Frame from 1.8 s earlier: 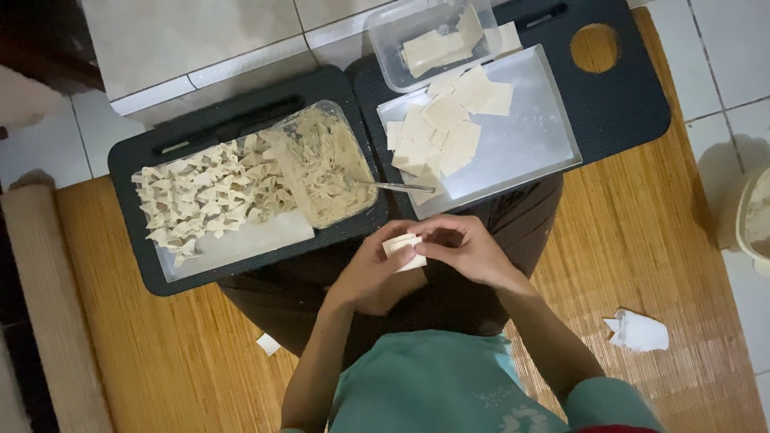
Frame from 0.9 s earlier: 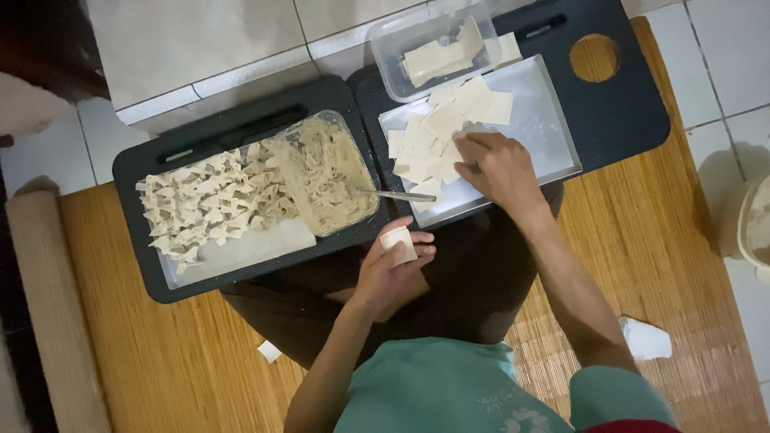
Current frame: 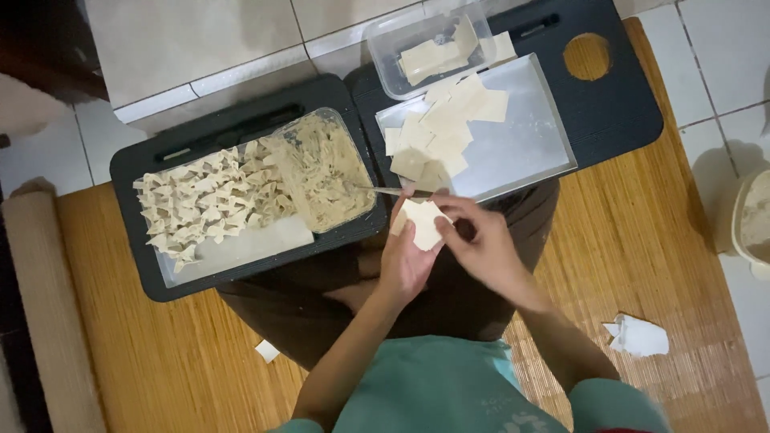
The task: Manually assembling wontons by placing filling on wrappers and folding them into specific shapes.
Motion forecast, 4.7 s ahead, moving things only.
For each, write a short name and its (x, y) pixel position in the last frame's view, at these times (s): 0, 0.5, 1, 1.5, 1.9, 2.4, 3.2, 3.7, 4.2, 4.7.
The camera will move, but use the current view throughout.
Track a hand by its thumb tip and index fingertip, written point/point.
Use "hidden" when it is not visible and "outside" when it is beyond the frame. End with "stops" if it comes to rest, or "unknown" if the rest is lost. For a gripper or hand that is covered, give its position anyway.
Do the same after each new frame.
stack of square wonton wrappers: (420, 226) (416, 247) (402, 251) (404, 256) (406, 253) (413, 240) (407, 248) (405, 248) (406, 249) (412, 247)
square wonton wrappers: hidden hidden hidden (474, 93) (474, 105) (437, 221) hidden hidden hidden hidden
square wonton wrappers: hidden hidden hidden hidden hidden (486, 107) (463, 101) (457, 102) (458, 104) (465, 111)
left hand: (411, 217)/(410, 187) (397, 225)/(412, 217) (411, 243)/(407, 217) (415, 245)/(415, 227) (416, 246)/(416, 212) (405, 222)/(421, 210) (415, 228)/(415, 225) (413, 228)/(415, 228) (414, 229)/(417, 227) (417, 229)/(421, 222)
right hand: (440, 223)/(434, 200) (418, 261)/(414, 240) (435, 232)/(437, 202) (466, 106)/(482, 79) (483, 113)/(489, 101) (449, 214)/(439, 199) (422, 139)/(457, 100) (457, 123)/(461, 101) (459, 122)/(463, 90) (456, 131)/(471, 94)

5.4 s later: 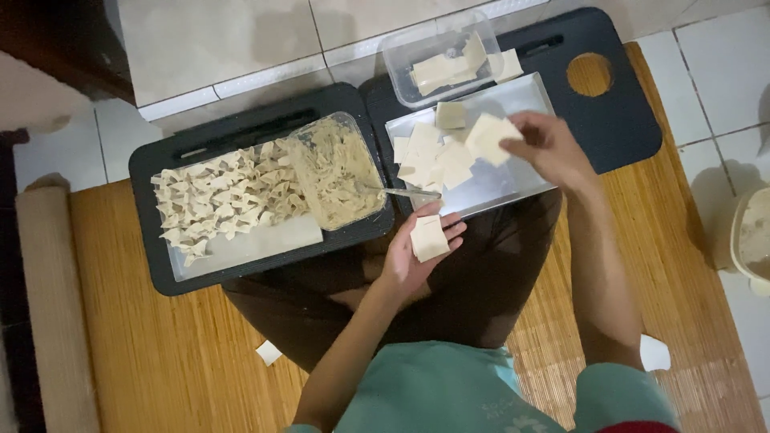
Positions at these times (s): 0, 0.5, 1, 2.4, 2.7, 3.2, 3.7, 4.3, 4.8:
stack of square wonton wrappers: (428, 238) (434, 242) (430, 249) (421, 249) (424, 244) (423, 236) (420, 248) (422, 253) (426, 249)
square wonton wrappers: (491, 138) (434, 239) hidden hidden hidden hidden hidden hidden hidden
square wonton wrappers: hidden (479, 141) (479, 141) (460, 146) (496, 138) (423, 234) hidden hidden hidden
square wonton wrappers: hidden hidden hidden hidden hidden (416, 150) (416, 150) (412, 149) (433, 162)
left hand: (413, 215)/(434, 206) (408, 207)/(443, 203) (433, 241)/(431, 208) (428, 239)/(431, 227) (406, 223)/(429, 216) (408, 214)/(430, 204) (434, 251)/(429, 224) (437, 253)/(435, 231) (432, 248)/(434, 221)
right hand: (499, 146)/(496, 132) (447, 243)/(445, 220) (433, 274)/(439, 247) (469, 161)/(458, 135) (511, 147)/(506, 125) (433, 260)/(430, 241) (439, 180)/(436, 150) (414, 178)/(398, 136) (436, 167)/(425, 155)

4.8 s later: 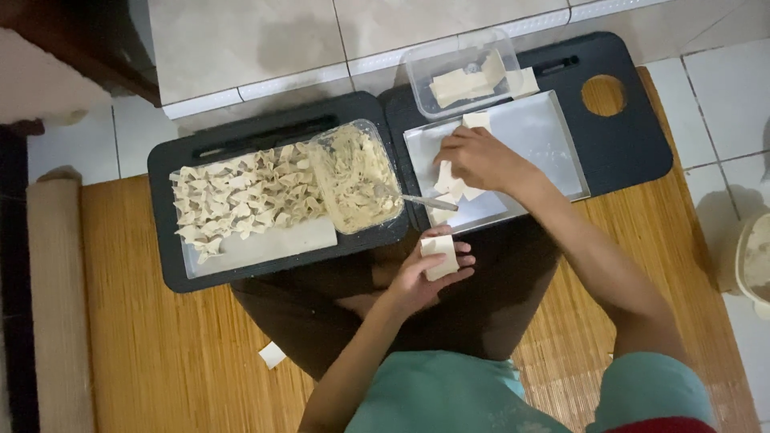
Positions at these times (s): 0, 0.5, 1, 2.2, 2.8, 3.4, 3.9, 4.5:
stack of square wonton wrappers: (439, 256) (442, 244) (445, 222) (435, 246) (424, 267) (422, 262) (433, 256) (448, 236)
square wonton wrappers: (448, 172) (496, 146) (449, 211) hidden hidden hidden hidden hidden
square wonton wrappers: hidden hidden hidden (463, 184) (463, 184) (448, 199) (465, 187) (461, 210)
left hand: (445, 256)/(447, 230) (441, 234)/(448, 211) (417, 185)/(453, 169) (419, 235)/(427, 212) (419, 259)/(426, 247) (436, 274)/(427, 249) (428, 255)/(436, 232) (427, 220)/(438, 200)
right hand: (450, 177)/(440, 165) (489, 160)/(503, 130) (449, 212)/(450, 186) (431, 279)/(441, 245) (463, 215)/(465, 198) (449, 210)/(447, 180) (466, 186)/(468, 180) (469, 212)/(479, 200)

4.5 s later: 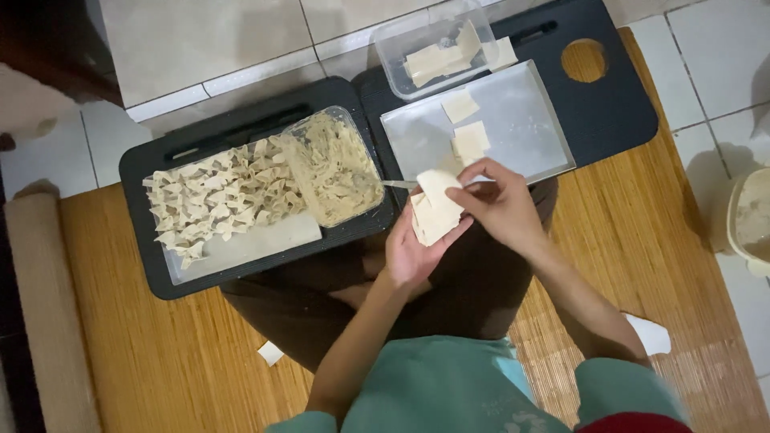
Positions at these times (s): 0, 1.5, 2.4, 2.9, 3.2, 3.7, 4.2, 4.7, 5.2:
stack of square wonton wrappers: (433, 219) (431, 241) (425, 228) (418, 218) (419, 223) (415, 228) (411, 224) (410, 219) (404, 204)
square wonton wrappers: (470, 141) (459, 151) (454, 148) (469, 156) (423, 221) hidden hidden hidden hidden
square wonton wrapper: hidden hidden hidden hidden (467, 146) (462, 139) (458, 107) (455, 113) (414, 194)
square wonton wrapper: (460, 106) (460, 106) (460, 106) (460, 106) (460, 106) (460, 106) (463, 100) (454, 110) (412, 193)
left hand: (410, 204)/(420, 183) (420, 235)/(430, 217) (430, 232)/(425, 203) (424, 217)/(419, 187) (410, 202)/(420, 182) (400, 219)/(410, 201) (420, 234)/(413, 199) (421, 226)/(399, 176) (378, 189)/(391, 158)
right hand: (450, 192)/(459, 179) (451, 173)/(461, 146) (463, 172)/(464, 164) (489, 150)/(478, 153) (435, 204)/(428, 195) (467, 155)/(466, 128) (474, 102)/(472, 90) (462, 116)/(468, 109) (420, 194)/(420, 167)

